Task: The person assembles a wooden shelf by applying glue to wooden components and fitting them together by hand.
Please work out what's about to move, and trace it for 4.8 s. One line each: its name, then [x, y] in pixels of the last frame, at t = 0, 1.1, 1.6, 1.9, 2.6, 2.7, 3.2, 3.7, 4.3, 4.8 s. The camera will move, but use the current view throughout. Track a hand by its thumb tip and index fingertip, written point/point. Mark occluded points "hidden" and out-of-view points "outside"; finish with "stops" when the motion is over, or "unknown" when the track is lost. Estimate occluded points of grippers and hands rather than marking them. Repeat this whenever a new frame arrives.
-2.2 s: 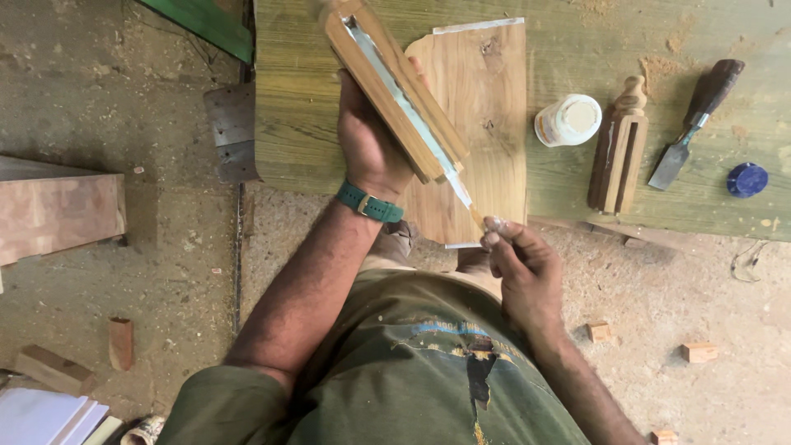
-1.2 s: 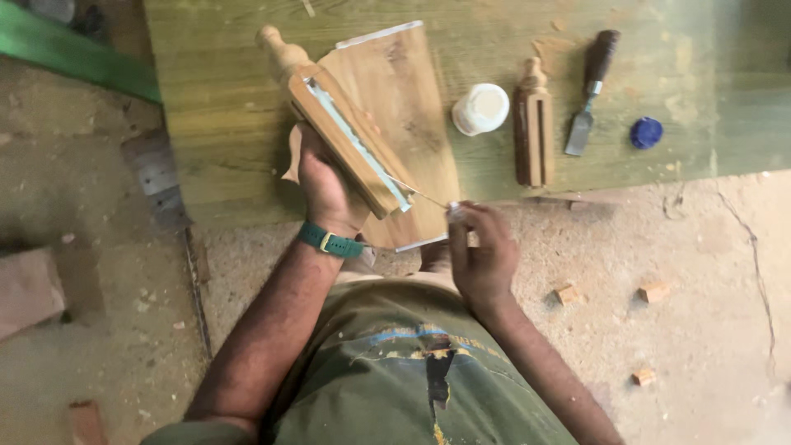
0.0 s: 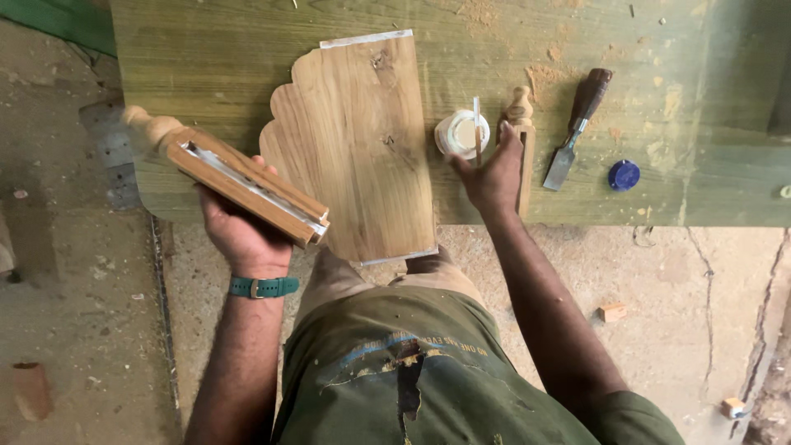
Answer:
slotted wooden post with turned finial: [232, 179] [115, 192] [168, 159] [174, 140] [169, 113] stops
scalloped wooden panel: [352, 148] [352, 148] [352, 148] [352, 148] [352, 148] [350, 159] [358, 158] [367, 157] [426, 161] [414, 171]
white glue bottle: [461, 136] outside hidden hidden hidden hidden hidden hidden outside outside
left hand: [197, 181]/[233, 155] [161, 214]/[190, 195] [188, 178]/[218, 165] [185, 139]/[208, 138] [260, 159]/[248, 140] [274, 170]/[251, 145] [283, 198]/[304, 184] [283, 196]/[298, 182] [415, 164]/[419, 125] [327, 155]/[279, 103]
right hand: [453, 160]/[508, 127] outside [440, 183]/[455, 170] [408, 257]/[423, 255] [423, 258]/[420, 261] [404, 255]/[391, 260] [397, 262]/[391, 261] [480, 274]/[498, 255] [429, 187]/[473, 165] [514, 199]/[542, 151]

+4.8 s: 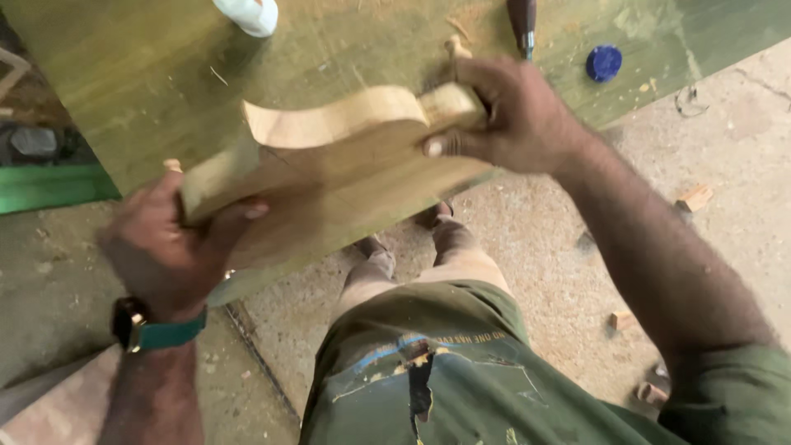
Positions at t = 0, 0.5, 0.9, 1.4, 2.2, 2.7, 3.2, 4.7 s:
slotted wooden post with turned finial: [173, 167] [173, 167] [173, 167] [173, 167] [173, 167] [173, 167] [173, 167] [419, 89]
slotted wooden post with turned finial: [457, 52] [474, 90] [472, 110] [472, 154] [452, 111] [457, 102] [432, 132] [551, 108]
scalloped wooden panel: [340, 173] [300, 171] [338, 193] [347, 227] [343, 176] [371, 172] [485, 112] [506, 80]
left hand: [250, 200]/[203, 176] [215, 161]/[188, 179] [240, 170]/[223, 195] [250, 191]/[237, 233] [267, 89]/[253, 147] [290, 85]/[274, 105] [191, 158]/[173, 162] [555, 94]/[427, 22]
right hand: [437, 152]/[443, 95] [473, 139]/[486, 122] [480, 156]/[486, 104] [485, 188]/[473, 145] [456, 141]/[466, 124] [477, 242]/[467, 182] [491, 178]/[496, 168] [486, 188]/[519, 121]

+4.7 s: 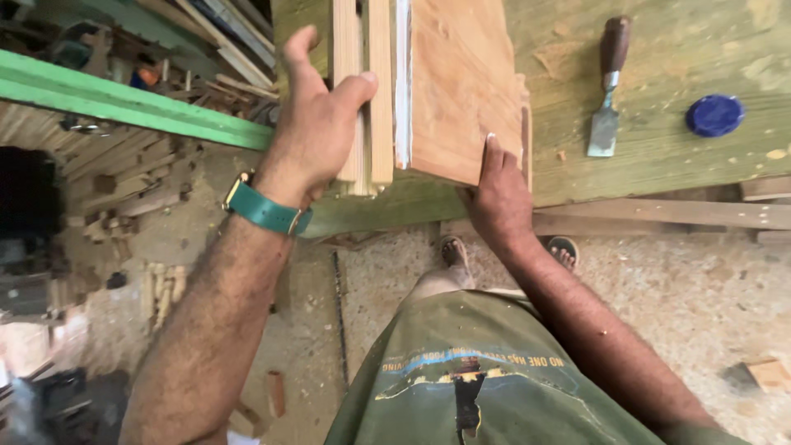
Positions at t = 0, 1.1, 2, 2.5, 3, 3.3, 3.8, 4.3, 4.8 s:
slotted wooden post with turned finial: [362, 80] [366, 79] [356, 56] [352, 71] [331, 82] [312, 90] [271, 148] [345, 182] [358, 169]
slotted wooden post with turned finial: [525, 130] [532, 127] [546, 113] [542, 115] [536, 120] [535, 116] [517, 133] [535, 130] [548, 131]
scalloped wooden panel: [460, 93] [464, 93] [472, 66] [462, 86] [445, 96] [425, 99] [389, 141] [428, 153] [437, 159]
left hand: [370, 76]/[306, 28] [368, 50]/outside [367, 47]/outside [363, 47]/outside [345, 82]/[297, 8] [346, 98]/[263, 34] [295, 170]/[251, 147] [357, 195]/[333, 188] [372, 183]/[345, 164]
right hand: [461, 190]/[494, 136] [426, 185]/[479, 121] [402, 190]/[434, 122] [395, 173]/[420, 117] [376, 183]/[394, 125] [441, 164]/[463, 129] [514, 166]/[531, 159] [532, 173]/[558, 158] [547, 160]/[571, 144]

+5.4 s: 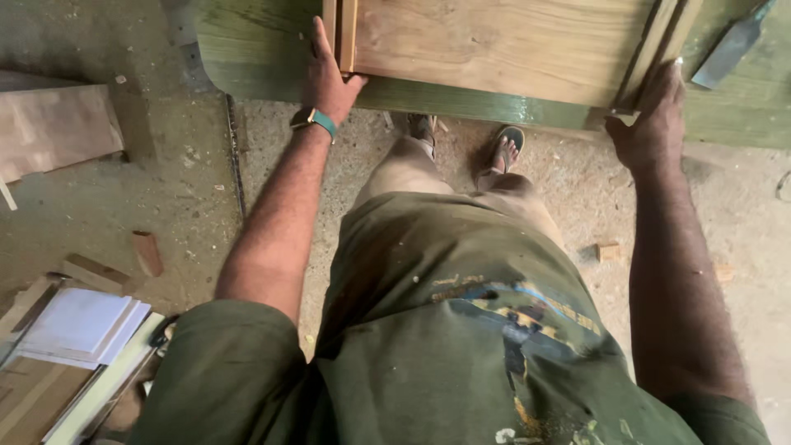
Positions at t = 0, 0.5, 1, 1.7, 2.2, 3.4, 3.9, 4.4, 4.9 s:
slotted wooden post with turned finial: [340, 31] [346, 34] [343, 37] outside [340, 33] outside outside outside hidden
slotted wooden post with turned finial: [655, 52] [663, 43] [661, 49] [651, 74] [622, 92] [668, 23] [668, 23] [668, 23] hidden
scalloped wooden panel: [501, 44] [511, 42] [507, 46] [480, 42] [423, 59] outside outside stops
left hand: [367, 78]/[316, 17] [367, 75]/[317, 26] [371, 76]/[323, 30] [376, 43]/outside [585, 110]/[596, 65] [382, 32]/outside [358, 264]/[342, 265] [389, 333]/[387, 333] [201, 313]/[197, 308]
right hand: [611, 121]/[679, 65] [603, 117]/[681, 69] [613, 116]/[690, 66] [643, 91]/[687, 63] [617, 75]/[621, 85] [681, 66]/[693, 85] [423, 136]/[418, 127] [283, 65]/[298, 55] [206, 183]/[212, 183]

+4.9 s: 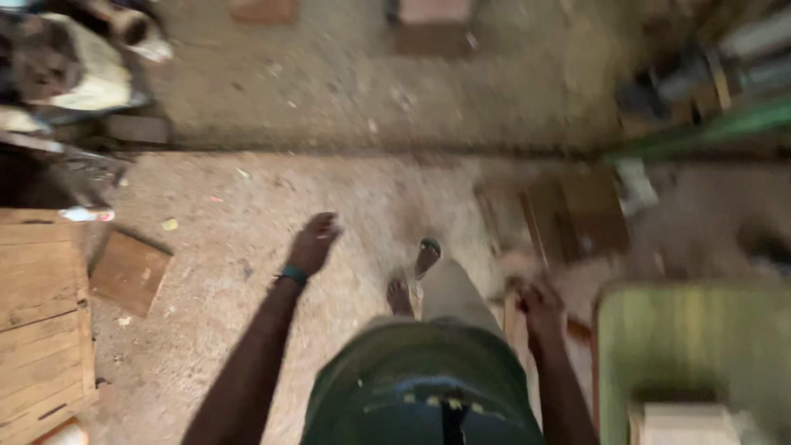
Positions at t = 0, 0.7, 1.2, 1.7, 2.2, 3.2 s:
left hand: [339, 229]/[335, 215] outside outside outside outside outside
right hand: [527, 283]/[522, 282] outside outside outside outside outside

